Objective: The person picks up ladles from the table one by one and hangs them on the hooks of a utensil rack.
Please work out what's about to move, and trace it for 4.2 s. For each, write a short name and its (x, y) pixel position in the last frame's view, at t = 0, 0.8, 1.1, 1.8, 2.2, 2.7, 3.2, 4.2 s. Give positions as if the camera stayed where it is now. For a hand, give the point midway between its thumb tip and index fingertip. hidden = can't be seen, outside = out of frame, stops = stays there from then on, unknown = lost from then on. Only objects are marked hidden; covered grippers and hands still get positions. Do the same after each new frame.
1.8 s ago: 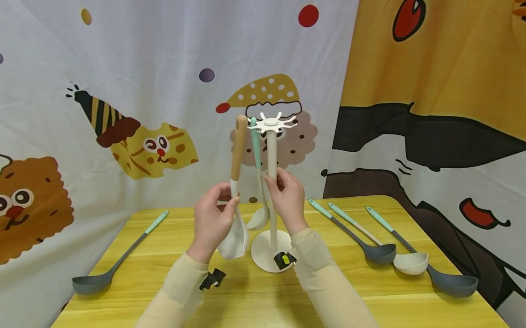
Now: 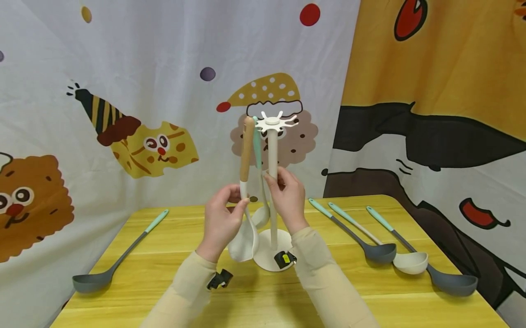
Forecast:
left hand: (248, 196) (251, 195) (252, 195) (255, 198) (256, 197) (254, 201) (251, 205) (241, 207)

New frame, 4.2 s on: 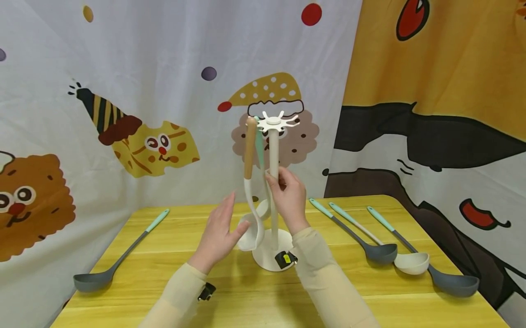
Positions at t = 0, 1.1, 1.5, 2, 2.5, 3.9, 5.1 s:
left hand: (242, 207) (221, 212) (212, 212) (200, 213) (187, 217) (159, 223) (142, 243)

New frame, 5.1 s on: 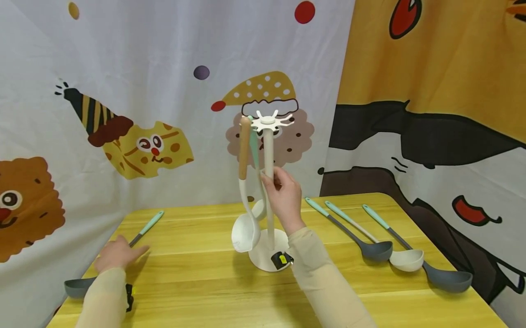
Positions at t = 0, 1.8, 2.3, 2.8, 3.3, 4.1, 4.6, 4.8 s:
dark gray ladle with mint handle: (130, 245) hidden hidden hidden (152, 241) (172, 233) (179, 230) (185, 227)

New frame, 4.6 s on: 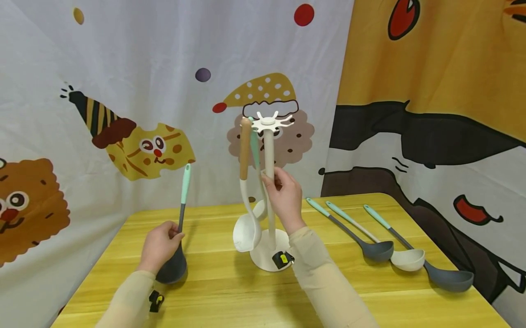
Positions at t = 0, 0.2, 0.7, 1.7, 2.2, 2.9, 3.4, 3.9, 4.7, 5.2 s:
dark gray ladle with mint handle: (180, 226) (185, 222) (194, 215) (201, 198) (209, 195) (221, 194) (233, 194) (239, 196) (248, 199) (251, 201)
left hand: (181, 235) (186, 233) (197, 228) (207, 217) (215, 215) (229, 215) (239, 216) (246, 218) (252, 221) (255, 222)

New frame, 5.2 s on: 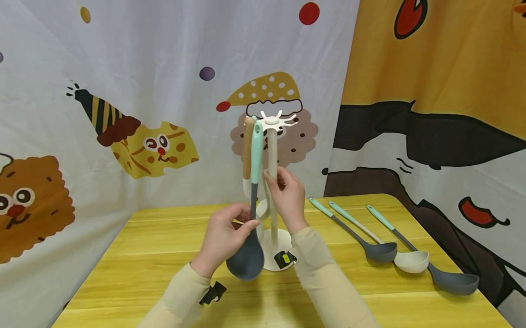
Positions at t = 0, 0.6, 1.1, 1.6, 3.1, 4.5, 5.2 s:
dark gray ladle with mint handle: (254, 200) (257, 202) (258, 201) (260, 200) (243, 191) stops
left hand: (258, 222) (261, 224) (262, 222) (265, 221) (251, 211) (226, 198) (222, 185)

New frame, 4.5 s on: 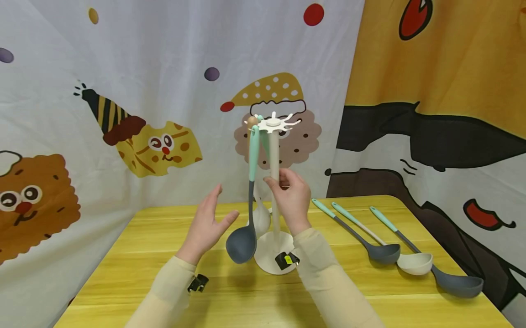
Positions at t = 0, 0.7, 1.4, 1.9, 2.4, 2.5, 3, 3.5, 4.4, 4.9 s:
left hand: (230, 198) (225, 185) (228, 157) (233, 139) (242, 124) (244, 122) (250, 117) (254, 119) stops

